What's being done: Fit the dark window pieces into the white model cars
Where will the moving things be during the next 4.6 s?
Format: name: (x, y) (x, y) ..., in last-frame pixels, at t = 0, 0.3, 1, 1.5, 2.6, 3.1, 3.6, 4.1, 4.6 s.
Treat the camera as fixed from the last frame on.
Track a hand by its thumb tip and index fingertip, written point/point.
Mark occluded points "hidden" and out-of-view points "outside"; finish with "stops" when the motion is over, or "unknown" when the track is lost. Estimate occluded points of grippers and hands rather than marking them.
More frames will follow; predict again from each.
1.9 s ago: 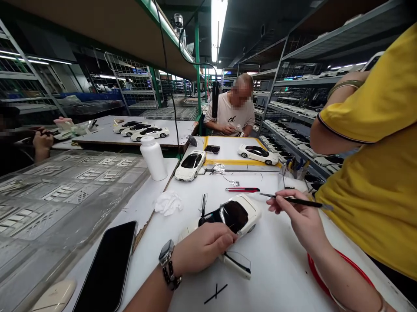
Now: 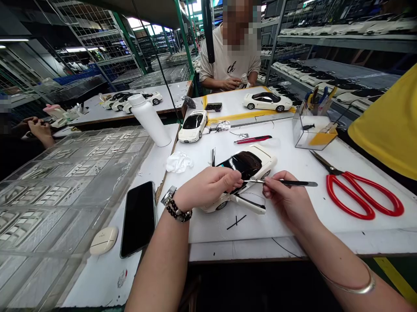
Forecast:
black metal tweezers: (281, 182) (282, 182) (284, 186) (285, 186) (280, 185) (247, 169) (262, 163) (258, 166) (304, 152)
left hand: (244, 170)/(231, 194) (244, 171)/(231, 195) (253, 203)/(242, 190) (259, 206)/(244, 188) (253, 198)/(240, 186) (239, 190)/(233, 178) (223, 182)/(226, 174) stops
right hand: (265, 177)/(273, 182) (265, 177)/(274, 182) (261, 182)/(270, 184) (262, 181)/(270, 184) (258, 180)/(266, 185) (245, 178)/(245, 175) (248, 173)/(256, 170) (246, 177)/(252, 175) (273, 164)/(281, 162)

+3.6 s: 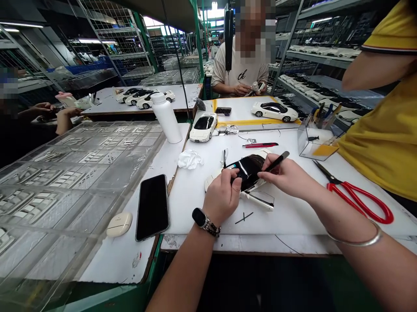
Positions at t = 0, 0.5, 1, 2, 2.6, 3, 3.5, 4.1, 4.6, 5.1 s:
black metal tweezers: (272, 166) (269, 168) (313, 158) (338, 131) (349, 124) outside (323, 172) (308, 171) (313, 172) hidden
thin metal pick tool: hidden hidden hidden hidden hidden outside (282, 170) (277, 168) (279, 169) hidden
left hand: (238, 178)/(239, 172) (241, 179)/(239, 172) (240, 179)/(240, 173) (245, 183)/(242, 175) (245, 184)/(243, 177) (245, 185)/(243, 178) (242, 181)/(239, 178) (245, 183)/(240, 178) (246, 184)/(242, 177) (240, 188)/(235, 163)
right hand: (258, 174)/(265, 172) (256, 177)/(262, 175) (285, 166)/(292, 165) (340, 133)/(335, 125) (347, 135)/(336, 125) (406, 123)/outside (286, 171)/(299, 170) (276, 172)/(286, 170) (282, 172)/(292, 171) unknown

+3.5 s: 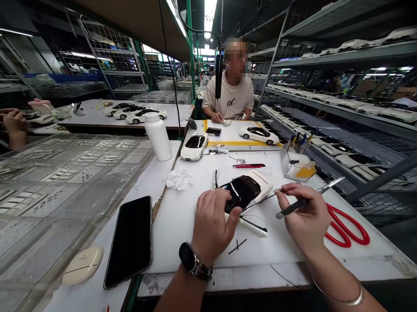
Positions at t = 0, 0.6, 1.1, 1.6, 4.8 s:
black metal tweezers: (310, 197) (298, 196) (302, 197) hidden hidden
left hand: (238, 207)/(233, 202) (241, 209)/(235, 203) (242, 210)/(236, 201) (233, 212)/(228, 185) unknown
right hand: (278, 195)/(290, 195) (269, 195)/(277, 194) (274, 196)/(284, 196) unknown

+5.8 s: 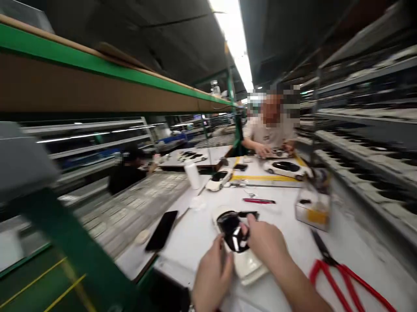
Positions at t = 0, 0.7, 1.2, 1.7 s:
white model car with dark windows: (237, 241) (243, 245) (234, 242) (217, 234)
black metal tweezers: hidden (257, 225) (248, 235) (238, 239)
left hand: (228, 253)/(225, 236) (243, 281)/(231, 254) (230, 264)/(212, 238) unknown
right hand: (245, 223)/(246, 226) (252, 221)/(256, 226) (244, 228)/(248, 234) (236, 242)/(234, 241)

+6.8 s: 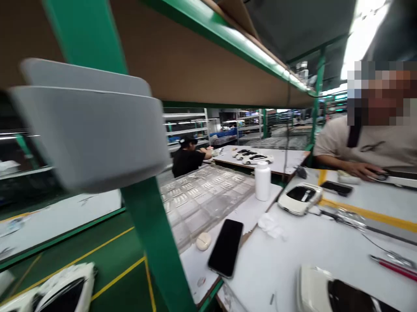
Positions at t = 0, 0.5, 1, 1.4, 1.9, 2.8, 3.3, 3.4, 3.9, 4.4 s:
white model car with dark windows: (355, 299) (355, 299) (355, 299) outside outside outside outside outside outside outside

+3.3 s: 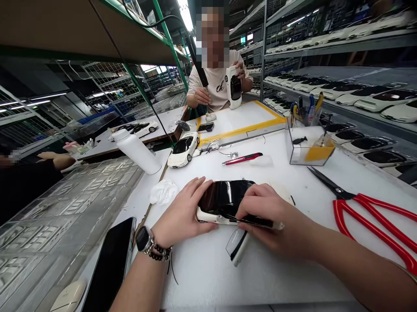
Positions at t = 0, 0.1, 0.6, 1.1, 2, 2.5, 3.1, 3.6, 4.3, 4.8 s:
white model car with dark windows: (236, 202) (236, 202) (236, 202) (237, 201) (236, 203) (239, 206) (245, 205) stops
black metal tweezers: (254, 221) (253, 221) (258, 225) (253, 209) (250, 197) (260, 195) (270, 187) (259, 203) (267, 193) (286, 166)
left hand: (214, 224)/(212, 182) (214, 224)/(212, 182) (215, 225)/(211, 182) (219, 227)/(213, 182) (219, 227)/(213, 182) (220, 225)/(218, 195) (220, 215)/(223, 219) (215, 209)/(212, 212) (222, 216)/(220, 210) (216, 214)/(215, 219)
right hand: (244, 221)/(245, 226) (243, 220)/(244, 226) (243, 223)/(241, 226) (241, 212)/(246, 218) (239, 205)/(244, 206) (245, 197)/(257, 200) (254, 187)/(264, 193) (244, 210)/(249, 205) (256, 196)/(262, 195) (270, 165)/(276, 170)

